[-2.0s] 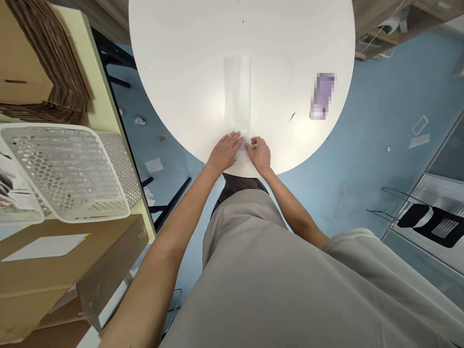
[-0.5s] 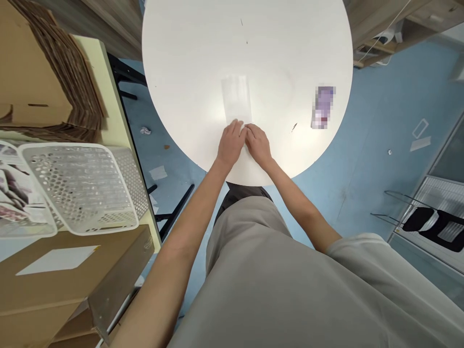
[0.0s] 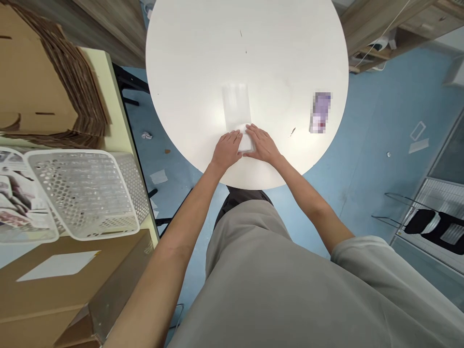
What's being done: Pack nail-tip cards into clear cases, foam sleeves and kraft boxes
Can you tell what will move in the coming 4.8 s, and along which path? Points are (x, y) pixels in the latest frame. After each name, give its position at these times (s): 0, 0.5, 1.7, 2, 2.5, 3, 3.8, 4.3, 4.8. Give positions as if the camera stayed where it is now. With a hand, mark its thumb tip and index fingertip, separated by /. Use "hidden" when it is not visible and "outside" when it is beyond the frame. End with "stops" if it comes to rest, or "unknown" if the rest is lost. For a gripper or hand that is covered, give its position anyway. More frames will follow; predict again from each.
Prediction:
white foam sleeve packet: (239, 118) (240, 114) (239, 125) (240, 137) (235, 131) (227, 121) (185, 89) (188, 86) (188, 86)
kraft mailer box: (30, 77) (30, 77) (30, 77) (30, 77) (30, 77) (30, 77) (30, 77) outside outside
left hand: (244, 153)/(245, 133) (240, 133)/(237, 131) (241, 146)/(242, 134) (240, 146)/(238, 146) (228, 145)/(227, 145) (225, 132)/(219, 118) (102, 77)/(61, 53) (68, 93)/(54, 99) (64, 104)/(65, 107)
right hand: (240, 152)/(242, 132) (241, 134)/(245, 131) (243, 143)/(241, 130) (244, 144)/(243, 140) (237, 131)/(235, 117) (233, 128)/(237, 127) (196, 90)/(191, 82) (85, 99)/(56, 62) unknown

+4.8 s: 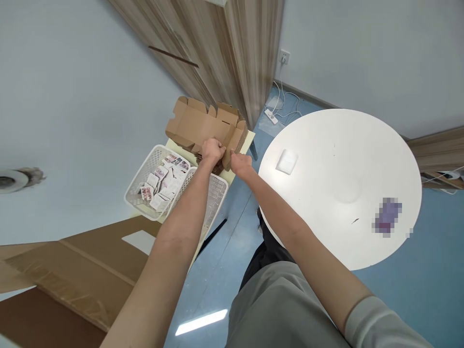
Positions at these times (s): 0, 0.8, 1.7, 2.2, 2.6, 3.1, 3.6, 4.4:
kraft mailer box: (205, 129) (296, 135) (309, 195) (305, 201) stops
left hand: (225, 150)/(224, 151) (290, 184)/(294, 177) (291, 225)/(299, 221) (289, 215)/(290, 201) (287, 214)/(293, 207) (298, 215)/(293, 209) (293, 212)/(290, 212) (287, 211)/(289, 209)

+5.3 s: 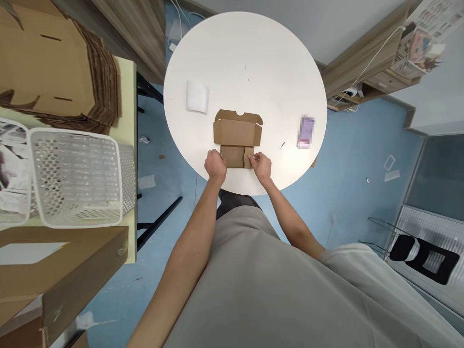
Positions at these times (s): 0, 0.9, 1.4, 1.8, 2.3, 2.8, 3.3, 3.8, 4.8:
white foam sleeve packet: (197, 97) (197, 97) (194, 100) (210, 158) (240, 159) (237, 156) (237, 156) (237, 156) hidden
kraft mailer box: (238, 141) (237, 145) (238, 145) (238, 141) (236, 140) (236, 140) (238, 141) (238, 148) (237, 167)
left hand: (221, 159)/(222, 156) (199, 111)/(184, 107) (196, 110)/(184, 104) (203, 156)/(192, 147) (234, 159)/(233, 157) (230, 155)/(233, 159) (222, 136)/(215, 129) (227, 137)/(218, 120) (225, 184)/(225, 172)
right hand: (250, 156)/(252, 158) (258, 158)/(260, 164) (253, 160)/(252, 165) (222, 163)/(230, 144) (243, 161)/(247, 166) (242, 157)/(241, 161) (253, 140)/(256, 141) (253, 140)/(260, 130) (251, 179)/(249, 174)

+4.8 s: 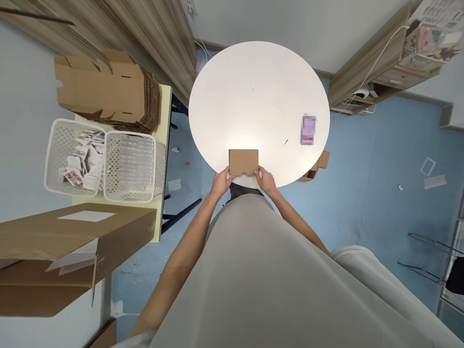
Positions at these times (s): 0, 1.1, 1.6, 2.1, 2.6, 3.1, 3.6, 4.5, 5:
kraft mailer box: (244, 162) (244, 161) (244, 163) (244, 165) (245, 165) (251, 168) (296, 188) (342, 166) (326, 157)
left hand: (233, 176)/(233, 167) (230, 172)/(234, 167) (226, 163)/(229, 169) (231, 164)/(232, 170) (230, 164)/(230, 164) (237, 166)/(238, 166) (280, 182)/(280, 180) (329, 164)/(335, 159) (317, 159)/(318, 153)

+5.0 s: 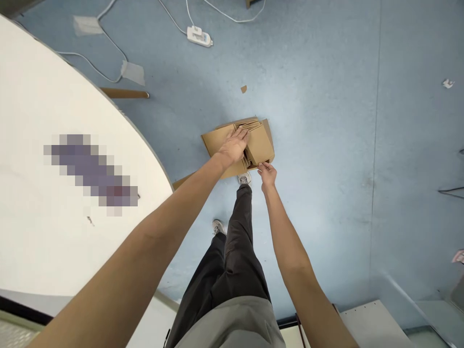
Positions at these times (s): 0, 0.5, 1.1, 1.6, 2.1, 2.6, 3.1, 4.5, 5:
left hand: (251, 149)/(251, 133) (243, 168)/(243, 148) (150, 321)/(162, 308) outside outside outside/(18, 339) outside/(11, 346) outside outside
right hand: (258, 163)/(260, 163) (254, 170)/(254, 171) (185, 261)/(204, 241) outside outside outside outside outside outside

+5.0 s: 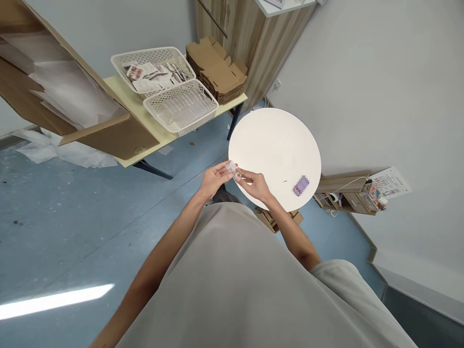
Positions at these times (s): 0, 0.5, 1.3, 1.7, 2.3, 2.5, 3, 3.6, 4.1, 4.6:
clear hinged plastic case: (233, 170) (247, 176) (262, 174) (254, 168) (247, 151) (244, 143) (246, 140) hidden hidden hidden
nail-tip card: hidden hidden hidden hidden hidden hidden hidden hidden (160, 90) (166, 83)
left hand: (235, 174)/(233, 162) (249, 181)/(246, 167) (251, 192)/(256, 172) (242, 188)/(249, 166) (229, 159)/(232, 146) (215, 142)/(219, 133) (204, 100)/(210, 98) (171, 81)/(175, 79) (144, 79)/(144, 76) (155, 85)/(156, 82)
right hand: (233, 179)/(232, 170) (248, 185)/(245, 176) (282, 164)/(266, 170) (270, 161)/(259, 169) (252, 152)/(249, 160) (249, 141)/(247, 150) (249, 141)/(248, 146) (204, 83)/(205, 87) (162, 95)/(165, 91) (164, 77)/(167, 80)

